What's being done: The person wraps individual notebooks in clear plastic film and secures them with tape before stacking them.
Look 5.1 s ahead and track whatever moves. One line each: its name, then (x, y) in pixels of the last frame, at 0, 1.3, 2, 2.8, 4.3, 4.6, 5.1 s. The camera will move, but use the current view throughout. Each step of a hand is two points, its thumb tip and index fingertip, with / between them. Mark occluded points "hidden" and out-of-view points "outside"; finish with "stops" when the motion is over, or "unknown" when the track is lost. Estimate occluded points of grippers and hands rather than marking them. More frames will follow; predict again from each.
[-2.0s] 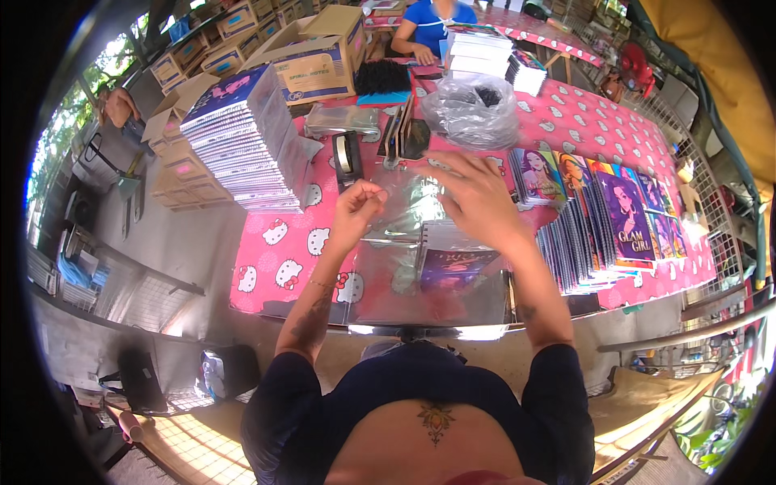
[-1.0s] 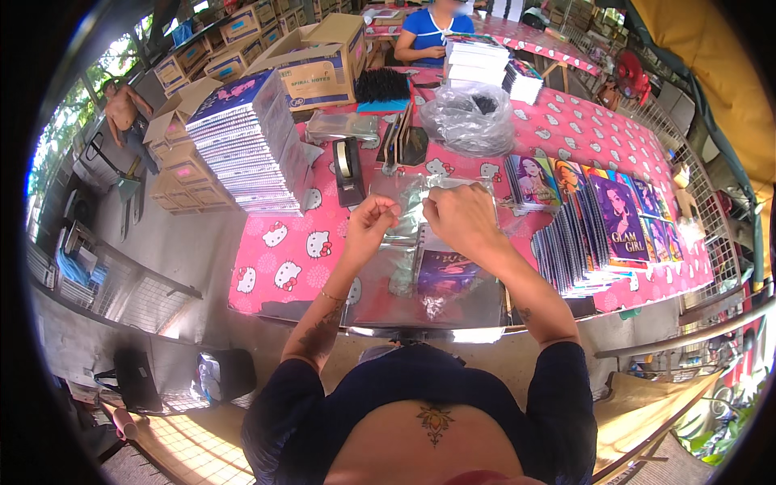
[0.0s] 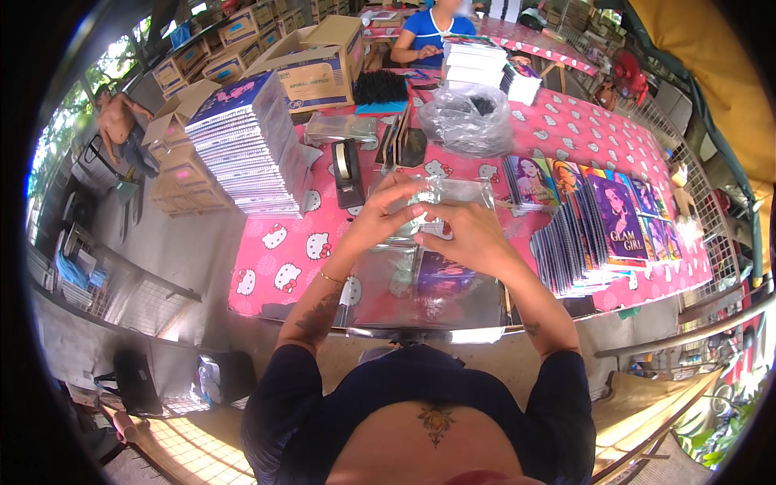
plastic-wrapped bundle of purple notebooks: (446, 257) (458, 255) (453, 257) (450, 256) (449, 257) (455, 251) (337, 137)
left hand: (421, 207)/(424, 194) (468, 241)/(476, 222) (443, 240)/(448, 220) (451, 229)/(443, 224) (452, 222)/(444, 222) (443, 220)/(454, 212) (307, 152)/(298, 139)
right hand: (422, 240)/(426, 215) (480, 210)/(479, 206) (476, 257)/(468, 208) (468, 233)/(463, 208) (471, 231)/(471, 205) (486, 234)/(498, 193) (456, 196)/(462, 164)

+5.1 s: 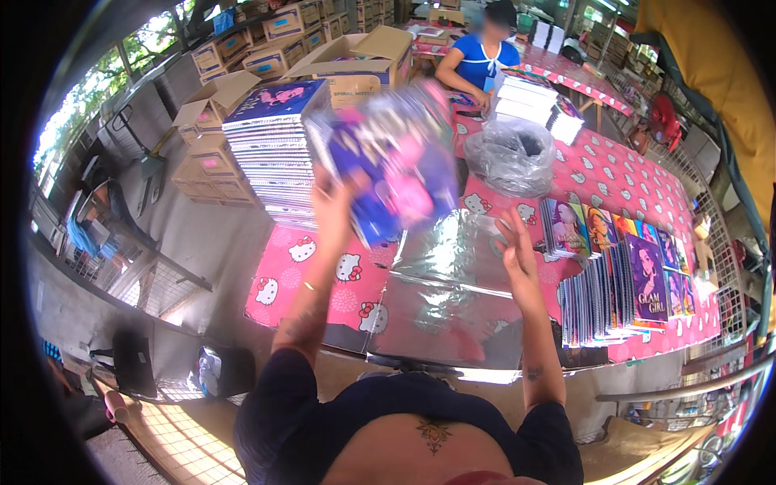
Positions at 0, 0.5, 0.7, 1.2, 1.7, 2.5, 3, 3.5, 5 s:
plastic-wrapped bundle of purple notebooks: (388, 164) (274, 86) (271, 79) stops
bundle of Glam Girl notebooks with blue back: (647, 279) (647, 279) (642, 274) (645, 275) (667, 272) (352, 257) (315, 265) (307, 264) (464, 284)
left hand: (357, 178)/(348, 160) (252, 85)/(211, 125) (287, 82)/(251, 93) (623, 285)/(611, 274) (634, 285)/(639, 252) (332, 277)/(322, 245) (304, 283)/(301, 264) (348, 273)/(321, 226) (433, 269)/(411, 271)
right hand: (503, 247)/(511, 212) (559, 291)/(568, 265) (659, 264)/(676, 258) (660, 266)/(655, 266) (686, 269)/(678, 258) (369, 269)/(383, 218) (329, 276)/(345, 231) (330, 277)/(340, 235) (494, 295)/(497, 296)

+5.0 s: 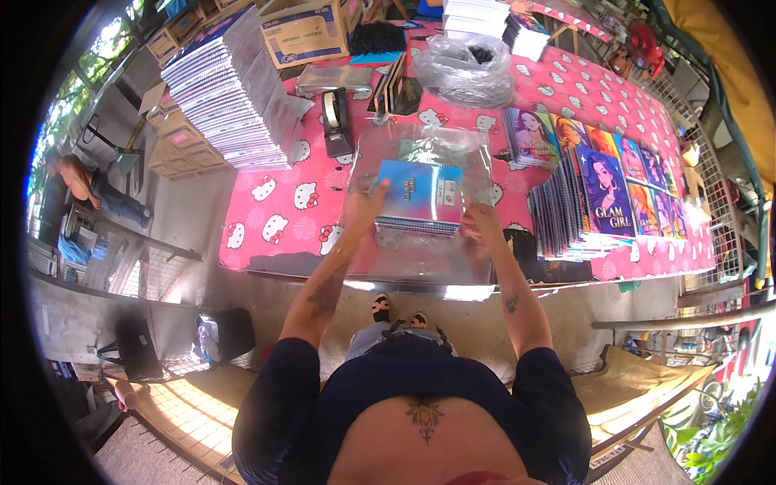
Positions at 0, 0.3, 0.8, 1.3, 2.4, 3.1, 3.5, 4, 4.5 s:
clear plastic film sheet: (422, 206) (416, 212) (418, 202) (421, 203) (425, 189) (422, 187) (424, 186) (428, 186) (423, 181)
left hand: (388, 186)/(370, 193) (372, 262)/(368, 255) (369, 260)/(375, 245) (347, 186)/(351, 189) (424, 141)/(426, 136) (372, 162)/(371, 178) (375, 162)/(375, 174) (419, 141)/(423, 136) (417, 143)/(430, 131)
right hand: (459, 208)/(463, 211) (447, 273)/(447, 267) (435, 263)/(437, 253) (497, 196)/(504, 182) (405, 241)/(410, 211) stops

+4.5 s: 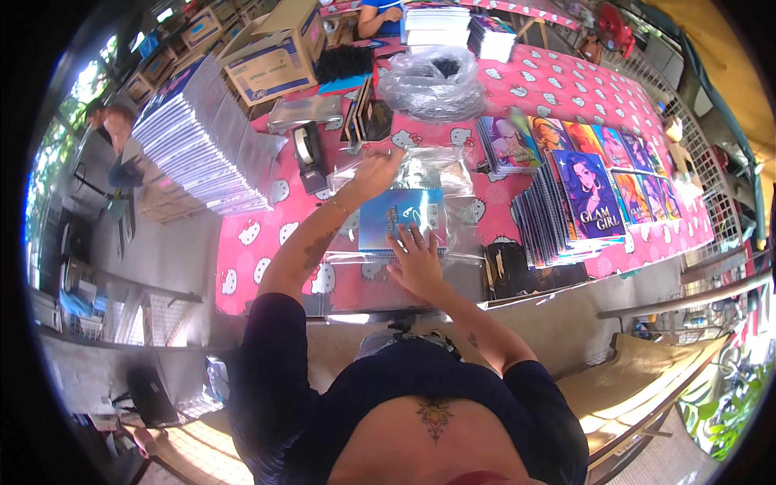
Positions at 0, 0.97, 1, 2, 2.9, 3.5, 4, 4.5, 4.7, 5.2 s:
bundle of Glam Girl notebooks with blue back: (401, 222) (401, 223) (400, 222) (402, 225) (401, 222) (402, 220) (400, 218) (394, 205) (394, 205) (377, 202)
clear plastic film sheet: (404, 206) (401, 216) (400, 215) (402, 219) (401, 223) (403, 224) (401, 222) (395, 197) (392, 197) (376, 195)
left hand: (393, 169)/(404, 155) (403, 237)/(405, 221) (403, 235)/(404, 219) (412, 198)/(412, 184) (303, 196)/(297, 201) (404, 233)/(384, 239) (414, 252)/(412, 238) (372, 228)/(355, 193) (331, 199)/(325, 174) (311, 183)/(310, 184)
right hand: (391, 267)/(391, 236) (393, 203)/(391, 195) (390, 192)/(387, 179) (423, 265)/(421, 229) (419, 264)/(416, 233) (413, 260)/(415, 235) (409, 179)/(412, 186) (417, 217)/(420, 174) (420, 209)/(422, 172) (354, 215)/(351, 176)

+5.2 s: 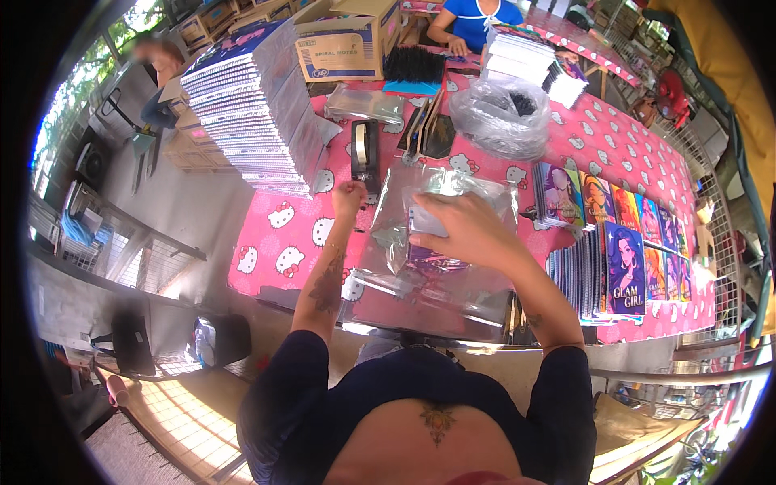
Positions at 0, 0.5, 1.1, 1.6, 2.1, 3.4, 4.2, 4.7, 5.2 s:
bundle of Glam Girl notebooks with blue back: (441, 236) (438, 238) (444, 243) (456, 245) (447, 239) (445, 248) (443, 238) stops
clear plastic film sheet: (441, 228) (435, 228) (444, 235) (457, 234) (448, 225) (447, 241) (444, 230) stops
left hand: (357, 183)/(355, 183) (411, 191)/(419, 178) (458, 218)/(467, 203) (459, 214)/(460, 198) (433, 186)/(440, 161) (430, 234)/(435, 213) (367, 168)/(361, 168) (350, 185)/(349, 188) (439, 216)/(440, 216)
right hand: (415, 243)/(417, 200) (416, 241)/(423, 203) (460, 260)/(448, 232) (445, 189)/(429, 170) (450, 195)/(448, 176) (458, 239)/(462, 226) (460, 212)/(462, 201) (463, 214)/(463, 202) (459, 213)/(461, 194)

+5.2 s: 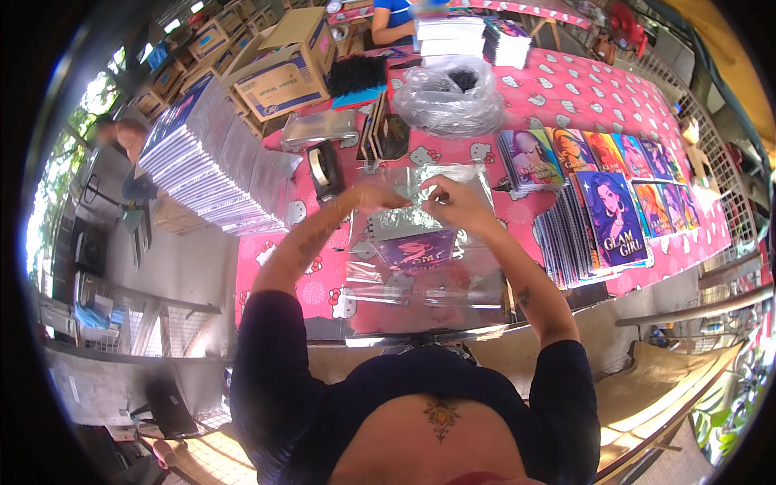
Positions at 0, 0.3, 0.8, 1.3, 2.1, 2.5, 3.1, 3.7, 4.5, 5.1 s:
bundle of Glam Girl notebooks with blue back: (413, 236) (423, 245) (435, 219) (429, 251) (415, 258) (408, 259) (424, 254) (426, 256) (422, 267) (430, 250)
clear plastic film sheet: (413, 230) (423, 240) (430, 215) (427, 238) (411, 249) (401, 250) (424, 247) (426, 243) (420, 258) (428, 240)
left hand: (409, 214)/(413, 213) (422, 226)/(419, 184) (407, 233)/(379, 209) (392, 231)/(386, 207) (326, 204)/(324, 204) (376, 216)/(385, 200) (440, 229)/(439, 224) (384, 177)/(390, 163) (402, 258)/(410, 232) (416, 222)/(413, 214)
right hand: (423, 207)/(423, 188) (454, 260)/(456, 247) (431, 289)/(425, 271) (459, 237)/(453, 212) (389, 251)/(392, 228) (390, 257)/(390, 229) (446, 274)/(426, 248) (429, 204)/(431, 178) (443, 250)/(436, 234) (441, 224)/(442, 206)

